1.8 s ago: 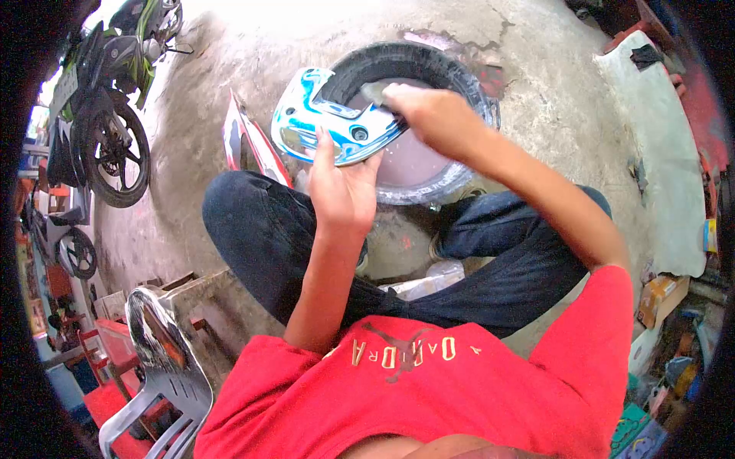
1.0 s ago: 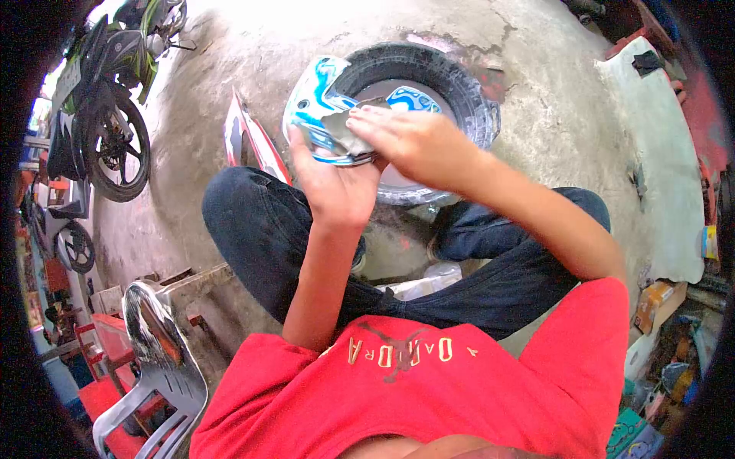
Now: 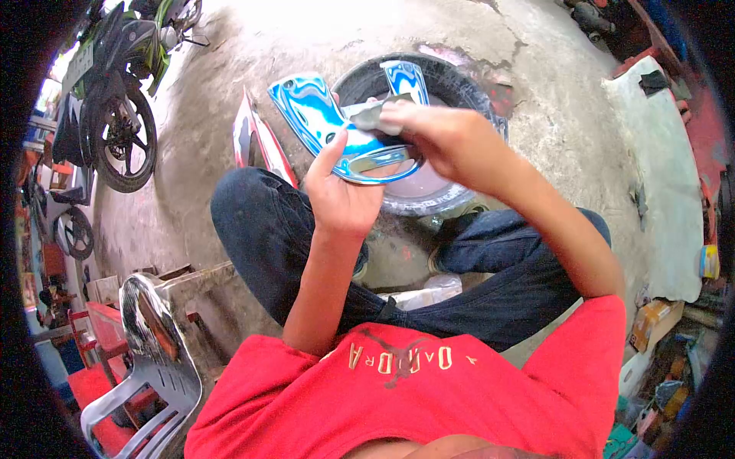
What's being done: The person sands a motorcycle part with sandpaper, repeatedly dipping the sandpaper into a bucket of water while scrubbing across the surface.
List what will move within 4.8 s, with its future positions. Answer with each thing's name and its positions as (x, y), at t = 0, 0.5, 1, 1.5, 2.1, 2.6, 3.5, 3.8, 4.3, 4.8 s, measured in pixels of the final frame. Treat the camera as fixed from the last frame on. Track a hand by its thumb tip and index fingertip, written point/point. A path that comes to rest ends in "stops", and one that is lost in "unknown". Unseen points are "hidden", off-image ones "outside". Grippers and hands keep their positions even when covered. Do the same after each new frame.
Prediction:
blue and white U-shaped motorcycle part: (358, 142) (354, 140) (354, 139) (352, 139) (339, 138) (325, 138) (323, 144) (321, 143) (330, 140) (315, 144)
dark gray sandpaper piece: (377, 115) (375, 115) (379, 106) (373, 113) (370, 116) (372, 111) (366, 124) (397, 96) (425, 89) (364, 149)
left hand: (338, 130)/(346, 99) (320, 130)/(331, 103) (310, 128)/(323, 101) (312, 127)/(326, 100) (293, 128)/(323, 99) (306, 150)/(312, 97) (296, 154)/(308, 110) (295, 155)/(307, 109) (306, 151)/(321, 105) (296, 154)/(305, 106)
right hand: (413, 139)/(392, 113) (405, 136)/(386, 110) (408, 126)/(387, 101) (409, 139)/(381, 110) (406, 138)/(383, 110) (405, 138)/(385, 109) (398, 146)/(383, 123) (424, 106)/(412, 88) (430, 92)/(430, 78) (396, 169)/(361, 152)

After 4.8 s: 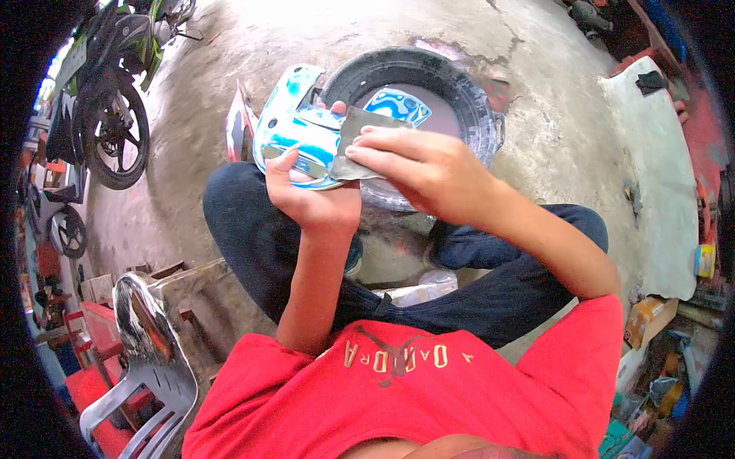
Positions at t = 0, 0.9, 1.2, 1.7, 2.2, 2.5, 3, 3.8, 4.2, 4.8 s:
dark gray sandpaper piece: (361, 143) (353, 147) (355, 143) (361, 139) (389, 109) (386, 109) (356, 137) (353, 147) stops
right hand: (394, 165)/(358, 147) (391, 168)/(358, 147) (394, 153)/(367, 131) (391, 160)/(364, 141) (409, 122)/(387, 102) (410, 123)/(387, 103) (397, 149)/(367, 132) (386, 162)/(355, 142) (386, 159)/(360, 140) (393, 149)/(368, 129)

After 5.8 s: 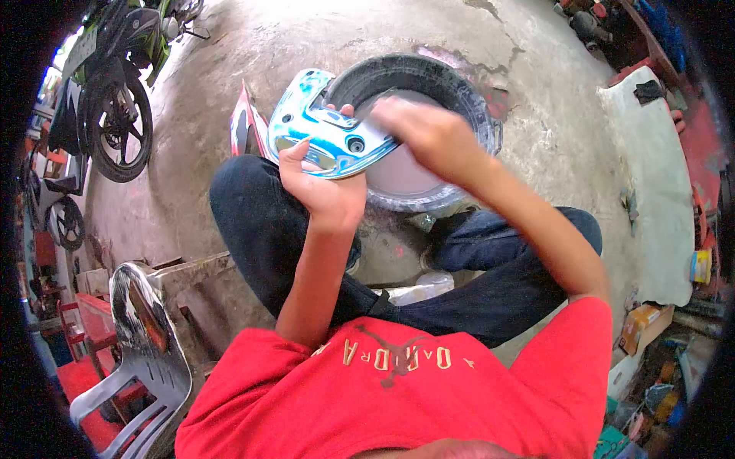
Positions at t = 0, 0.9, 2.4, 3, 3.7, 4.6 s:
blue and white U-shaped motorcycle part: (324, 131) (319, 128) (346, 128) (382, 135) (387, 139) (390, 138)
dark gray sandpaper piece: (374, 115) (417, 146) (408, 103) (385, 85) (370, 96) (400, 81)
left hand: (301, 140)/(309, 101) (301, 136)/(306, 99) (330, 129)/(347, 97) (363, 135)/(391, 114) (344, 115)/(386, 96) (343, 112)/(400, 97)
right hand: (404, 132)/(379, 114) (421, 152)/(420, 150) (405, 100)/(406, 94) (399, 95)/(394, 81) (393, 122)/(379, 97) (410, 108)/(396, 81)

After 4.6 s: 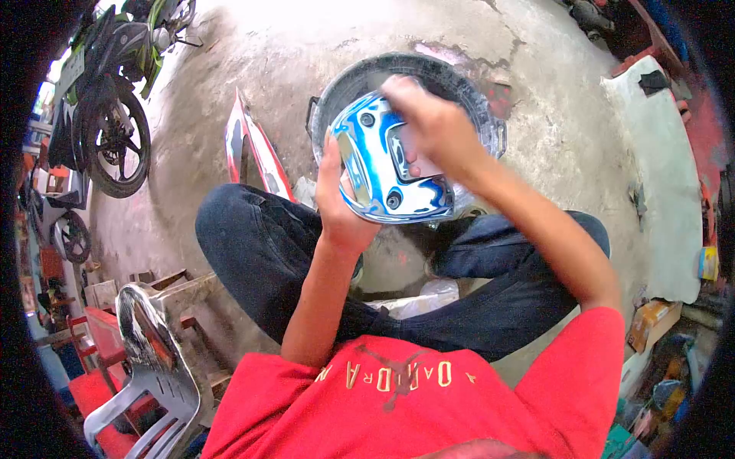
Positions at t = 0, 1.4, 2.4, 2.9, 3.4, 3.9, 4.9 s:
blue and white U-shaped motorcycle part: (379, 161) (383, 161) (381, 161) (388, 165) (374, 173) (387, 166) (306, 154)
dark gray sandpaper piece: (390, 90) (391, 86) (391, 89) (395, 96) (353, 135) (409, 88) (351, 150)
left hand: (324, 135)/(388, 112) (324, 143)/(390, 124) (311, 135)/(381, 109) (326, 135)/(404, 121) (316, 137)/(380, 115) (319, 141)/(391, 123) (286, 165)/(302, 120)
right hand: (403, 119)/(386, 91) (414, 120)/(399, 90) (412, 124)/(398, 91) (409, 132)/(387, 103) (385, 165)/(360, 136) (421, 115)/(407, 94) (385, 185)/(352, 157)

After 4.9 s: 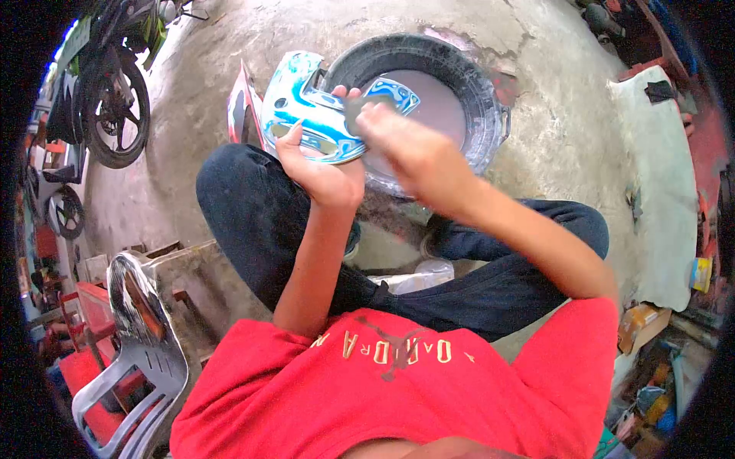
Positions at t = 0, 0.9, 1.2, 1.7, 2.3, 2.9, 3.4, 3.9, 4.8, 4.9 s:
blue and white U-shaped motorcycle part: (317, 115) (327, 112) (328, 113) (324, 115) (323, 113) (346, 116) (343, 119) (338, 120) stops
dark gray sandpaper piece: (363, 114) (397, 83) (404, 84) (373, 105) (365, 116) (404, 110) (407, 115) (426, 129) (398, 157) (399, 145)
left hand: (296, 123)/(315, 82) (300, 123)/(317, 80) (303, 124)/(321, 78) (296, 124)/(307, 83) (300, 124)/(312, 83) (331, 117)/(346, 93) (326, 117)/(340, 97) (323, 116)/(328, 98) stops
right hand: (393, 151)/(364, 120) (414, 119)/(392, 87) (420, 108)/(404, 81) (404, 133)/(380, 110) (398, 142)/(373, 117) (411, 130)/(405, 108) (420, 113)/(416, 104) (425, 130)/(423, 127) (393, 155)/(395, 153) (396, 142)/(398, 140)

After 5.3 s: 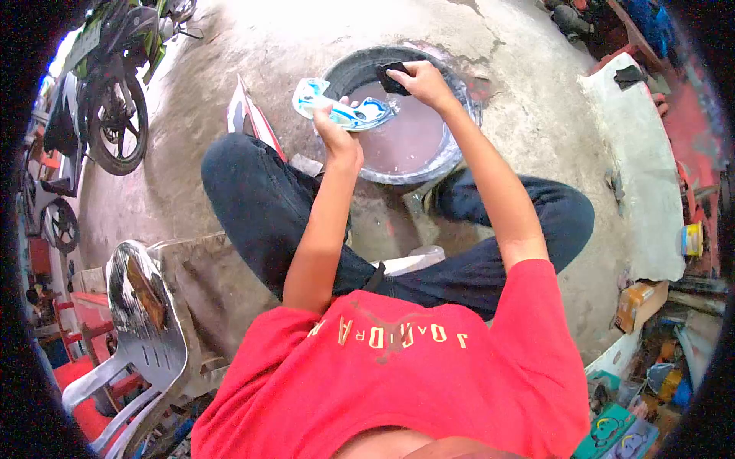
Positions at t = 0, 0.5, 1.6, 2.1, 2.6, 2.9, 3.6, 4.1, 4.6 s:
blue and white U-shaped motorcycle part: (338, 110) (361, 115) (377, 58) (365, 65) (361, 82) (361, 86) (358, 87) (352, 87) (350, 88)
dark gray sandpaper piece: (393, 78) (392, 105) (407, 52) (391, 56) (399, 67) (396, 64) (394, 77) (383, 77) (366, 89)
left hand: (322, 105)/(328, 96) (353, 106)/(365, 96) (371, 55)/(382, 50) (352, 55)/(366, 51) (347, 78)/(357, 71) (341, 82)/(355, 74) (328, 81)/(349, 74) (318, 84)/(341, 71) (322, 83)/(346, 72)
right hand: (389, 74)/(395, 77) (393, 112)/(384, 95) (412, 65)/(410, 55) (397, 72)/(392, 57) (414, 85)/(401, 68) (407, 80)/(397, 62) (407, 102)/(388, 80) (398, 95)/(384, 79) (389, 113)/(372, 94)

